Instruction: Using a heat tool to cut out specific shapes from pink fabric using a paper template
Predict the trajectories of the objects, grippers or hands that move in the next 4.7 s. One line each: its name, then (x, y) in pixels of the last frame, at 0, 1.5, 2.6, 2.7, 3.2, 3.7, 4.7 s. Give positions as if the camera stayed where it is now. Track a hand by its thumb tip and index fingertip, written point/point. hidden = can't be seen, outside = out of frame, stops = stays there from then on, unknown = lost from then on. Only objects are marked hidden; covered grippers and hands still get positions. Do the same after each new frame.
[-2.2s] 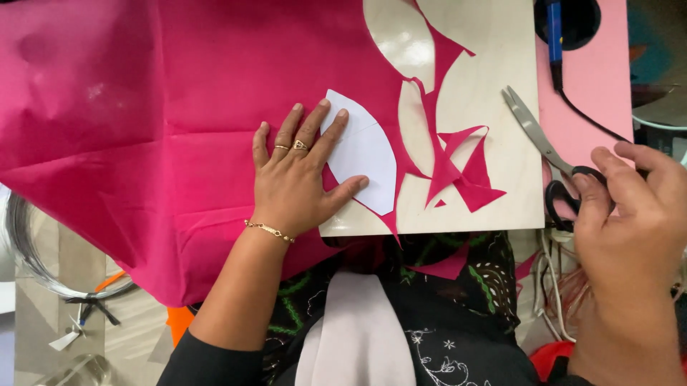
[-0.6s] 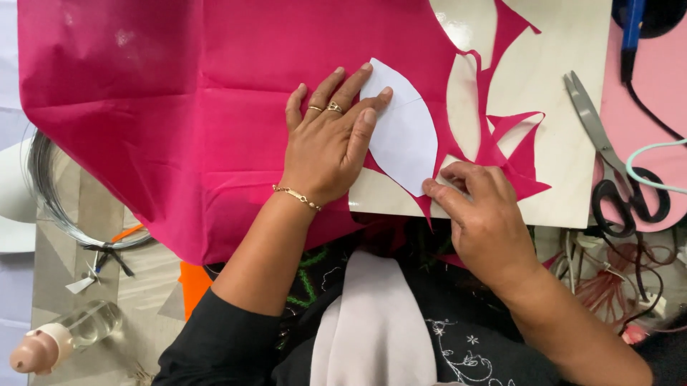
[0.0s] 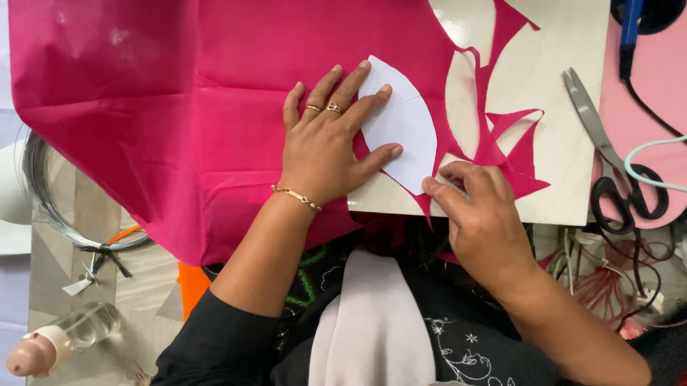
blue soldering iron: (631, 19) (631, 19) outside outside (673, 114) (539, 72) (469, 57)
left hand: (398, 148)/(385, 92) (398, 177)/(383, 95) (400, 174)/(381, 95) (400, 174)/(382, 94) (399, 177)/(380, 97) stops
right hand: (447, 190)/(427, 180) (590, 227)/(583, 211) outside outside (629, 183)/(649, 126) (504, 94)/(554, 71) (446, 58)/(457, 52)

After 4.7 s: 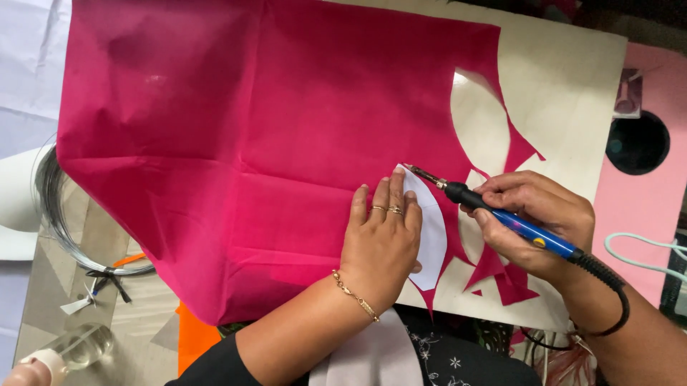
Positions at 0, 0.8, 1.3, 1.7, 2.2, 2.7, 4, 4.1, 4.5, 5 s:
blue soldering iron: (496, 214) (493, 213) (496, 214) (501, 218) (508, 224) (515, 233) (529, 255) (530, 256) (532, 263) (533, 271)
right hand: (476, 210)/(487, 208) (470, 207)/(479, 203) (474, 211)/(483, 205) (478, 215)/(487, 209) (482, 224)/(494, 212) (493, 233)/(503, 222) (507, 252)/(519, 243) (508, 253)/(519, 243) (512, 259)/(523, 251) (512, 264)/(522, 259)

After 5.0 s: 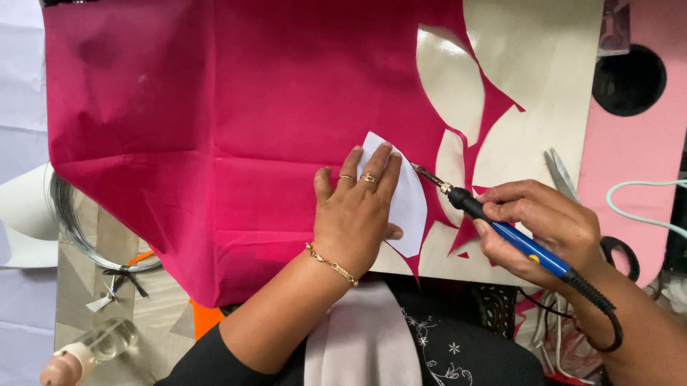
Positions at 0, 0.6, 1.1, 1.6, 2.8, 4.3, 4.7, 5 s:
blue soldering iron: (496, 223) (497, 235) (493, 246) (489, 257) (484, 277) (473, 301) (469, 307) (466, 312)
left hand: (393, 237)/(394, 158) (396, 237)/(402, 163) (395, 235)/(402, 164) (394, 234)/(403, 174) (403, 238)/(410, 176) (406, 236)/(413, 186) stops
right hand: (476, 218)/(485, 212) (477, 231)/(490, 223) (478, 239)/(491, 236) (474, 247)/(487, 249) (469, 267)/(482, 271) (461, 293)/(477, 298) (456, 301)/(473, 304) (452, 306)/(469, 312)

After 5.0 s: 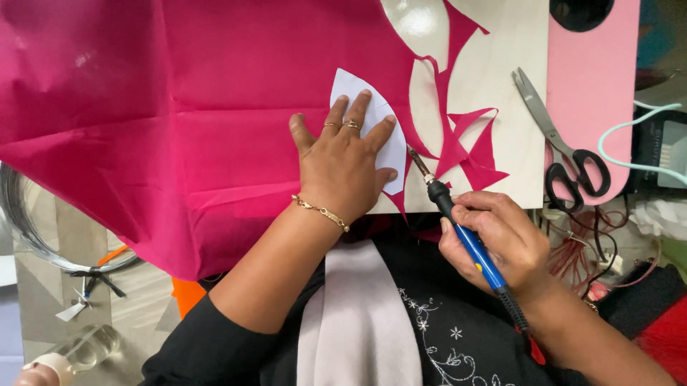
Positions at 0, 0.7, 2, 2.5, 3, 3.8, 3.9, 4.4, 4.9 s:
blue soldering iron: (457, 221) (451, 235) (439, 254) (435, 260) (433, 267) (431, 280) (430, 281) (430, 284) (431, 289)
right hand: (444, 219)/(461, 219) (443, 228)/(454, 230) (429, 249)/(442, 252) (427, 257)/(439, 258) (424, 261)/(437, 265) (421, 277)/(434, 276) (420, 279)/(433, 277) (421, 283)/(433, 281) (420, 291)/(432, 288)

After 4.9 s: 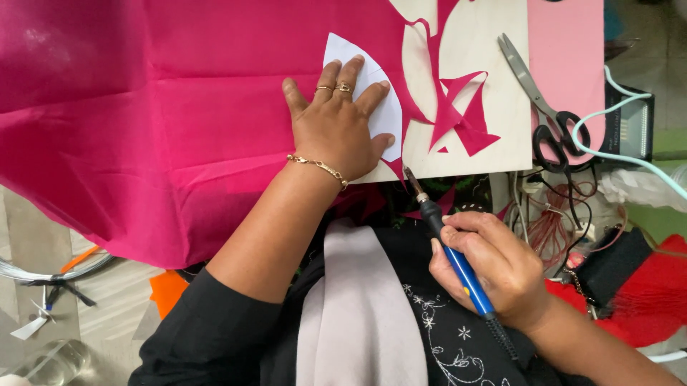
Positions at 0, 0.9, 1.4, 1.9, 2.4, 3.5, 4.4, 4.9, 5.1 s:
blue soldering iron: (447, 241) (467, 78) (452, 55) (476, 47) (505, 25) outside (349, 9) (347, 3) (350, 2)
left hand: (389, 137)/(381, 86) (392, 138)/(383, 88) (391, 140)/(384, 88) (392, 144)/(384, 88) (379, 119)/(380, 84) (440, 151)/(387, 95) stops
right hand: (435, 244)/(448, 239) (421, 108)/(452, 80) (407, 91)/(437, 56) (434, 82)/(461, 58) (467, 21)/outside (325, 42)/(336, 31) (323, 54)/(333, 44) (322, 46)/(332, 35) (325, 42)/(335, 31)

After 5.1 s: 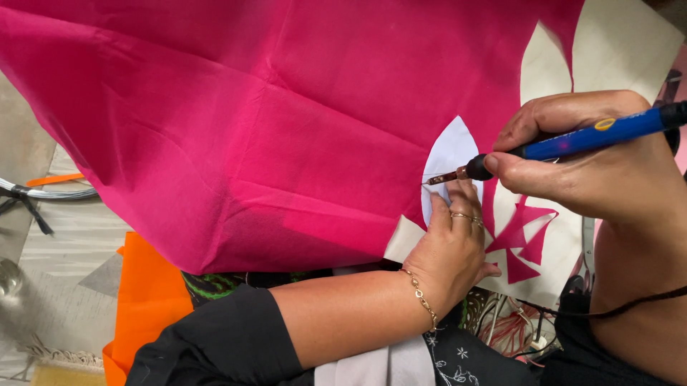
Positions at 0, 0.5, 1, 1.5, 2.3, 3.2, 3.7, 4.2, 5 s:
blue soldering iron: (539, 149) (540, 142) (546, 135) (549, 130) (555, 121) (567, 113) (572, 105) (579, 99) (585, 94)
left hand: (500, 269)/(472, 192) (505, 265)/(471, 192) (504, 265)/(474, 185) (506, 264)/(474, 186) (511, 257)/(467, 199) (518, 254)/(471, 204) (518, 256)/(472, 205) (519, 254)/(474, 180) (522, 257)/(508, 169)
right hand: (486, 162)/(503, 160) (489, 151)/(506, 145) (492, 140)/(511, 138) (497, 135)/(512, 133) (506, 122)/(521, 119) (517, 111)/(529, 114) (517, 108)/(532, 108) (524, 101)/(539, 102) (529, 95)/(545, 101)

